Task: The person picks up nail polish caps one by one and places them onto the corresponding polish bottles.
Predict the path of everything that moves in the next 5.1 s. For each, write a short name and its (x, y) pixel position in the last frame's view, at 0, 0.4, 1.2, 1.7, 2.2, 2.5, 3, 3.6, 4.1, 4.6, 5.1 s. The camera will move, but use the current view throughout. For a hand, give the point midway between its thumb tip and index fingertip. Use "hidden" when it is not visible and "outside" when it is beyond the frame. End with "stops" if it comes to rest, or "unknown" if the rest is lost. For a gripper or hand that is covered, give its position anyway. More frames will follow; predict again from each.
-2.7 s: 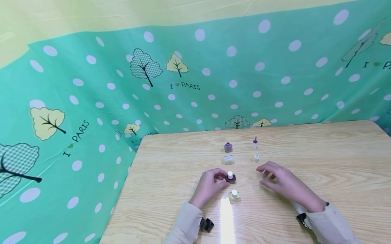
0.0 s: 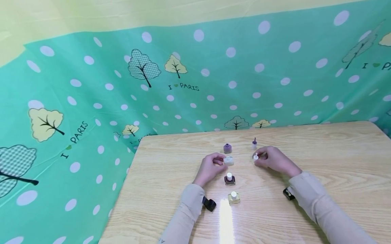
white nail polish bottle: (229, 161) (226, 162) (221, 166) (223, 168) (228, 172) (227, 170) (230, 171) (231, 174) (233, 175) stops
white polish cap with white brush: (256, 158) (259, 159) (260, 161) (258, 163) (257, 165) (256, 165) (253, 167) (252, 168) (251, 171) (246, 176) (244, 174)
left hand: (225, 164) (223, 164) (218, 167) (219, 171) (224, 175) (224, 173) (228, 174) (229, 176) (233, 178) stops
right hand: (253, 161) (256, 163) (260, 165) (258, 168) (256, 170) (255, 169) (253, 169) (252, 171) (250, 174) (243, 179) (239, 178)

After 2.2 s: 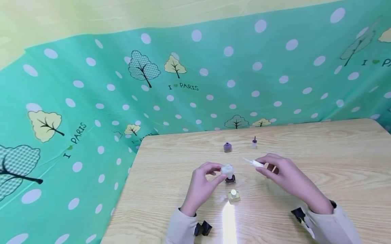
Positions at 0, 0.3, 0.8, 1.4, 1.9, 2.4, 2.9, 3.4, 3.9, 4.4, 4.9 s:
white nail polish bottle: (227, 170) (226, 169) (228, 170) (229, 172) (232, 174) (232, 177) (231, 176) (234, 178) stops
white polish cap with white brush: (256, 163) (254, 164) (251, 165) (250, 167) (249, 170) (245, 174) (243, 172) (246, 173) stops
left hand: (224, 173) (223, 172) (227, 172) (229, 175) (232, 176) (233, 178) stops
right hand: (255, 168) (254, 168) (252, 167) (251, 169) (248, 172) (242, 177) (238, 176) (241, 178) (246, 178) stops

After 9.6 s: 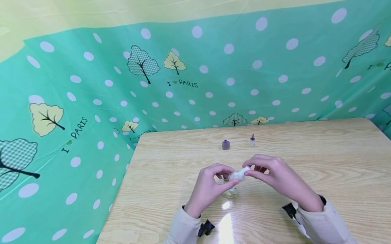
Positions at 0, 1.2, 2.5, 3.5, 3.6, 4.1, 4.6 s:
white nail polish bottle: (236, 176) (236, 174) (222, 160) (218, 163) (219, 164) (221, 166) (222, 167)
white polish cap with white brush: (246, 170) (246, 169) (225, 154) (219, 156) (219, 158) (222, 160) (222, 162)
left hand: (236, 179) (237, 177) (218, 161) (214, 165) (215, 165) (217, 168) (219, 168)
right hand: (244, 172) (243, 172) (245, 169) (249, 169) (250, 170) stops

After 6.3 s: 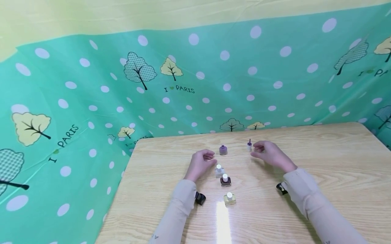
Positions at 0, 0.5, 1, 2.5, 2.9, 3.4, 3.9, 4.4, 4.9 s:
purple nail polish bottle: (223, 150) (223, 150) (223, 150) (213, 154) (211, 158) (211, 161) (214, 165) (216, 167) (220, 170)
white polish cap with purple brush: (249, 146) (249, 146) (249, 145) (254, 153) (254, 156) (252, 157) (251, 158) (246, 162) (245, 166)
left hand: (214, 158) (218, 153) (221, 152) (211, 157) (210, 161) (210, 164) (212, 168) (216, 170) (218, 173)
right hand: (251, 150) (249, 148) (246, 150) (252, 159) (252, 162) (252, 163) (251, 163) (250, 163) (248, 167)

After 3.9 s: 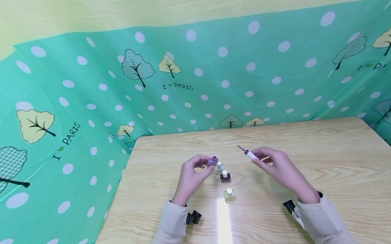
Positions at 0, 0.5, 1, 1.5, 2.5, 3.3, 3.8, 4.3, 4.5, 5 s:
purple nail polish bottle: (213, 161) (215, 163) (218, 166) (221, 168) (225, 173) stops
white polish cap with purple brush: (249, 154) (244, 158) (243, 162) (243, 163) (240, 168) stops
left hand: (211, 165) (214, 167) (217, 170) (219, 171) (225, 175) (229, 177) stops
right hand: (250, 159) (248, 159) (246, 163) (245, 164) (243, 171) (246, 172) (243, 166) (246, 171) stops

